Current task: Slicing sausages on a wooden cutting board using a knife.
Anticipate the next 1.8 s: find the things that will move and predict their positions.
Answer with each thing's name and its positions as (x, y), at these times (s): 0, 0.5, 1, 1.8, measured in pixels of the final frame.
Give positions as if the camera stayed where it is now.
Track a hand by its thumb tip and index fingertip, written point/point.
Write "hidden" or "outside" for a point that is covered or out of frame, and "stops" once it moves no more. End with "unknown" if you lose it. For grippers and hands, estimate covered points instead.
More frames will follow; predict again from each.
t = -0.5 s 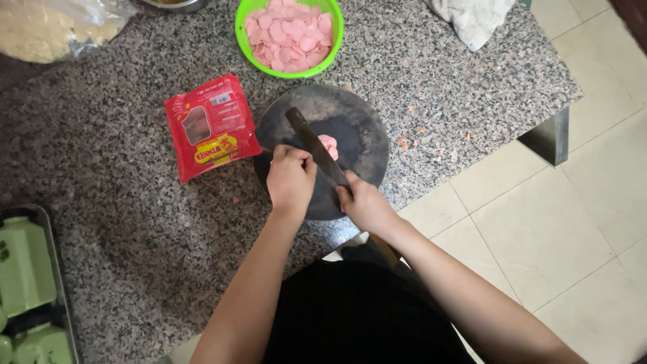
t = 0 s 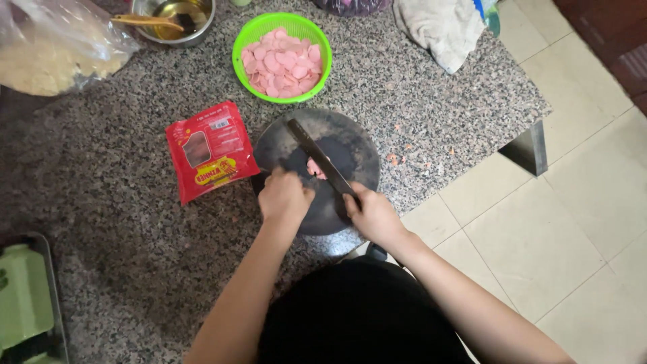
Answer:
cleaver knife with wooden handle: (327, 168) (316, 185) (360, 172) (319, 72)
small bunch of pink sausage slices: (316, 168) (316, 168) (317, 162) (268, 53)
left hand: (304, 192)/(296, 189) (303, 200)/(310, 192) (323, 177)/(306, 153) (274, 67)/(257, 37)
right hand: (347, 201)/(343, 196) (348, 214)/(346, 190) (375, 192)/(385, 204) (335, 114)/(336, 100)

